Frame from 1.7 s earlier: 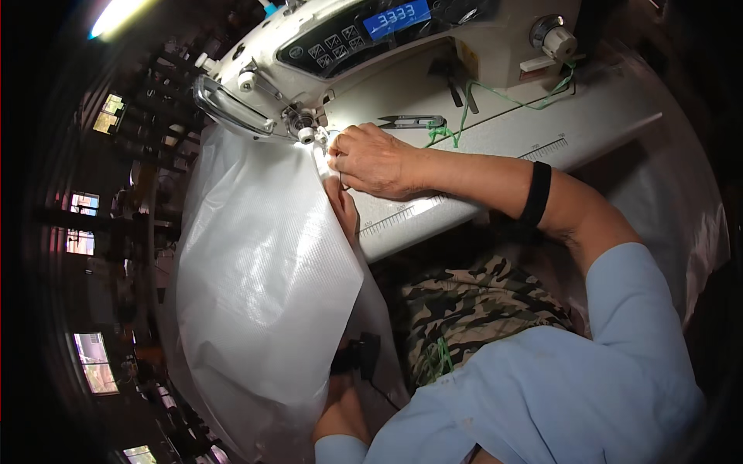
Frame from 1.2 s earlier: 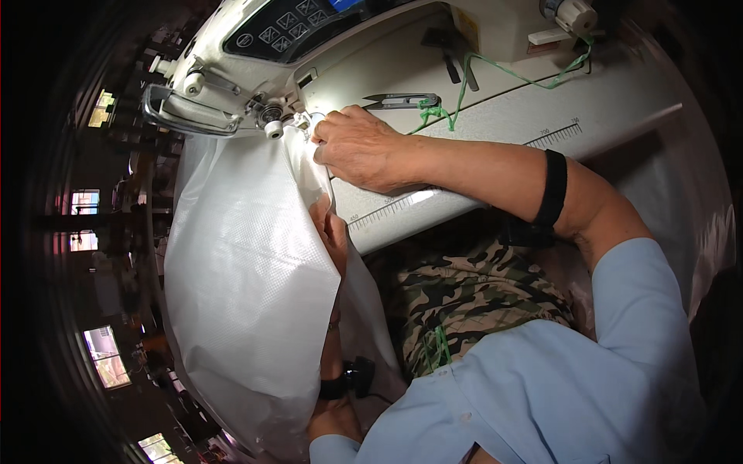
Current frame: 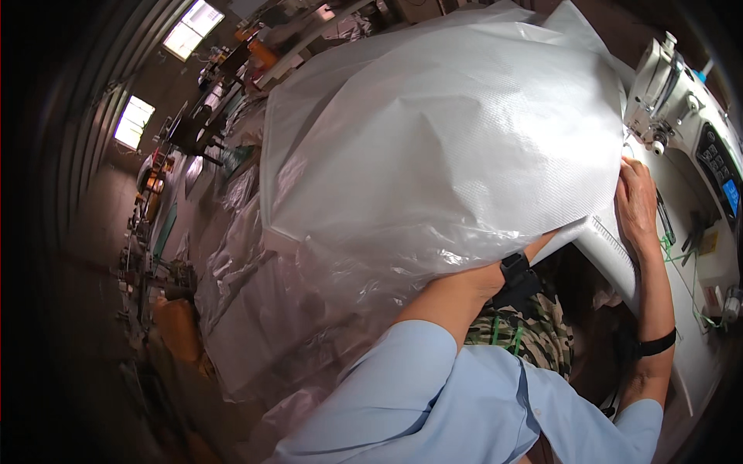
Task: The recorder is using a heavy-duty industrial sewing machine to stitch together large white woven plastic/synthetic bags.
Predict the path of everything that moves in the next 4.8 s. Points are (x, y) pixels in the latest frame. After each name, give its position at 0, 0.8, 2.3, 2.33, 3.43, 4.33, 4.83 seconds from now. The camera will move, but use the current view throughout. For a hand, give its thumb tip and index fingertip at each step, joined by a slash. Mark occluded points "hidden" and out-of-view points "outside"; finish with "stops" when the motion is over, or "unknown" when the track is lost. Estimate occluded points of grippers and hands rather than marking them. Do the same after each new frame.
large white woven bag with clear plastic liner: (441, 151) (457, 137) (483, 130) (485, 131) (467, 151) (442, 204) (436, 225)
left hand: (584, 207)/(588, 200) (586, 186)/(586, 184) (589, 167)/(588, 166) (589, 167)/(589, 166) (453, 242)/(463, 208) (394, 202)/(414, 183) (461, 303)/(467, 309)
right hand: (620, 177)/(620, 160) (617, 176)/(617, 163) (634, 144)/(635, 138) (633, 143)/(635, 136) (520, 260)/(521, 243) (535, 349)/(545, 325) (482, 331)/(497, 331)

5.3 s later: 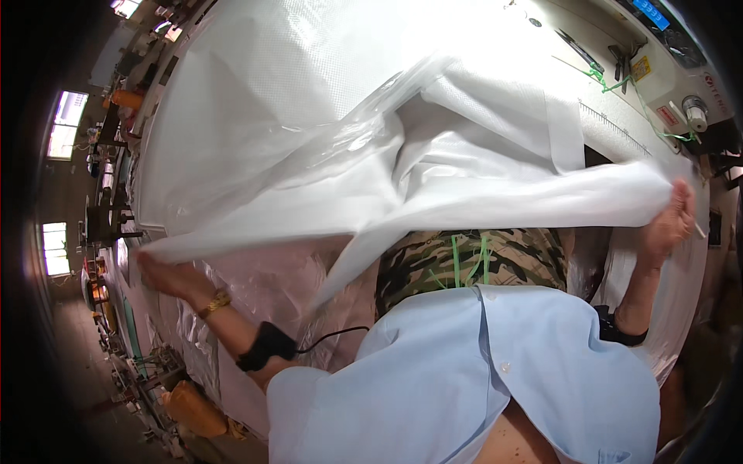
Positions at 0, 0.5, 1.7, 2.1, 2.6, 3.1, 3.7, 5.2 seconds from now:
large white woven bag with clear plastic liner: (348, 145) (363, 145) (333, 128) (346, 115) (343, 73) (299, 27) (318, 48) (329, 85)
left hand: (143, 256)/(141, 246) (169, 243)/(168, 232) (122, 317)/(117, 311) (108, 300)/(102, 266) (368, 123)/(360, 116) (335, 138)/(324, 134) (310, 154)/(325, 143) (355, 84)/(348, 82)
right hand: (679, 187)/(672, 179) (677, 157)/(673, 142) (549, 94)/(506, 121) (345, 117)/(346, 129) (451, 105)/(447, 96) (437, 91)/(444, 61) (392, 85)/(406, 42) (481, 231)/(465, 229)

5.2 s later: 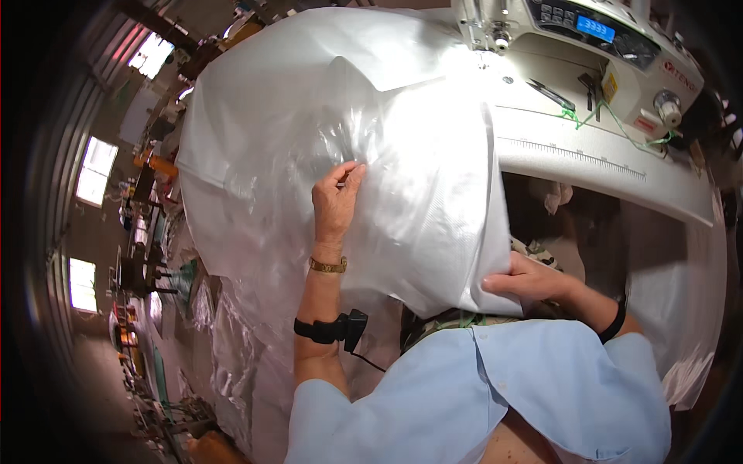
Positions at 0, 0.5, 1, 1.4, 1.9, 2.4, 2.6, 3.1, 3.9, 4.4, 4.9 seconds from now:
large white woven bag with clear plastic liner: (342, 174) (328, 179) (350, 175) (341, 200) (335, 214) (331, 171) (332, 185) (338, 217) (340, 184) (354, 127) (348, 113)
left hand: (364, 170)/(359, 167) (384, 184)/(384, 185) (468, 224)/(468, 234) (469, 242)/(469, 244) (431, 240)/(426, 243) (441, 259)/(441, 261) (446, 268)/(446, 271) (456, 271)/(454, 274) (448, 276)/(458, 244) (454, 238)/(464, 230) (465, 133)/(469, 140)
right hand: (480, 283)/(469, 283) (494, 260)/(483, 252) (484, 266)/(477, 271) (462, 307)/(474, 314) (469, 267)/(469, 254) (378, 266)/(366, 254) (448, 244)/(438, 233) (469, 122)/(438, 123) (478, 123)/(477, 115) (478, 116)/(483, 102) (477, 114)/(481, 98)

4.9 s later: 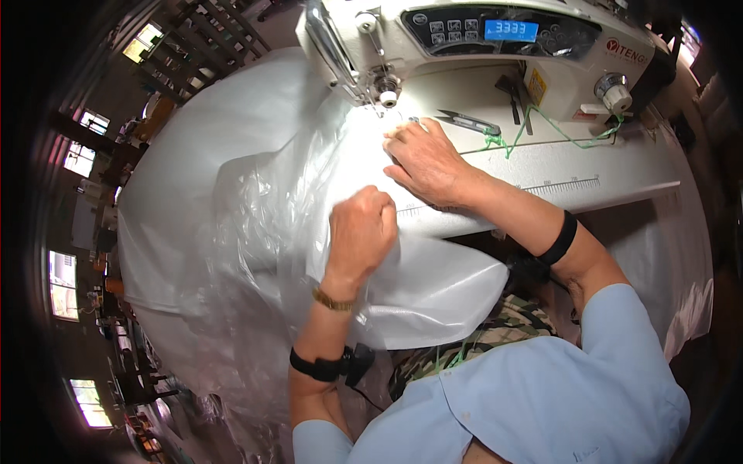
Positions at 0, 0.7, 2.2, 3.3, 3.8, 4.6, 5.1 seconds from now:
large white woven bag with clear plastic liner: (255, 226) (274, 268) (322, 374) (329, 366) (320, 350) (297, 342) (284, 322)
left hand: (382, 205)/(389, 209) (378, 295)/(357, 272) (426, 410)/(416, 411) (454, 425)/(441, 427) (327, 373)/(312, 364) (411, 406)/(429, 376) (411, 377)/(435, 369)
right hand: (391, 172)/(391, 149) (409, 237)/(410, 230) (458, 404)/(443, 395) (444, 406)/(437, 412) (443, 417)/(431, 416) (411, 408)/(412, 411) (426, 407)/(441, 404)

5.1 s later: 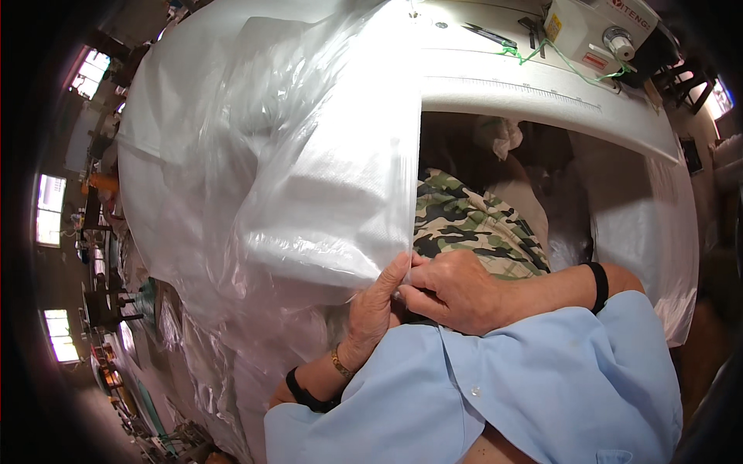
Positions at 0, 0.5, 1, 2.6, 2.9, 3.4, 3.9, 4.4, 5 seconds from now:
large white woven bag with clear plastic liner: (273, 157) (272, 183) (276, 195) (284, 108) (277, 99) (275, 81) (264, 77) (258, 72) (258, 70)
left hand: (396, 253)/(423, 254) (404, 273)/(412, 263) (399, 268)/(408, 249) (411, 272)/(414, 272) (394, 245)/(399, 244) (396, 152)/(400, 153) (400, 72)/(406, 70) (402, 43)/(398, 40) (403, 39)/(394, 43)
right hand: (407, 295)/(424, 299) (426, 300)/(438, 292) (418, 245)/(436, 254) (408, 65)/(421, 57) (406, 68)/(418, 57) (406, 71)/(412, 51) (411, 63)/(409, 47) (411, 47)/(412, 41) (411, 36)/(418, 39)

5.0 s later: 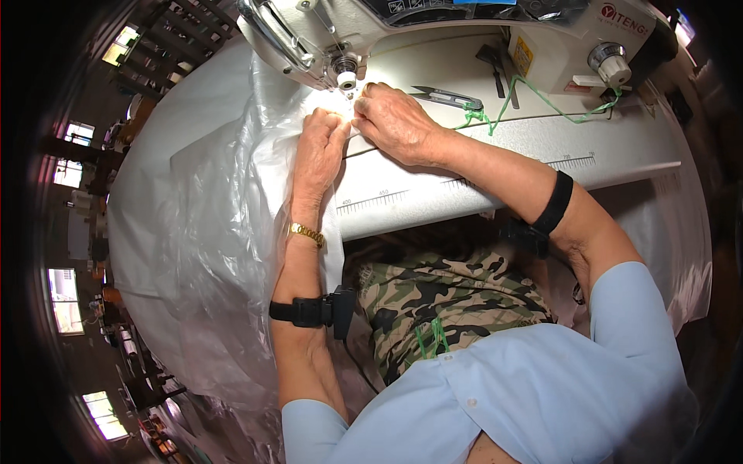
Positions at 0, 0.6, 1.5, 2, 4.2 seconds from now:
large white woven bag with clear plastic liner: (215, 220) (213, 223) (210, 227) (216, 234) (169, 298)
left hand: (348, 124)/(341, 129) (343, 127)/(337, 125) (342, 131)/(348, 118) (344, 126)/(352, 117) unknown
right hand: (356, 122)/(365, 117) (361, 119)/(363, 116) (377, 122)/(374, 120) (379, 119)/(373, 112) (398, 106)/(385, 99)

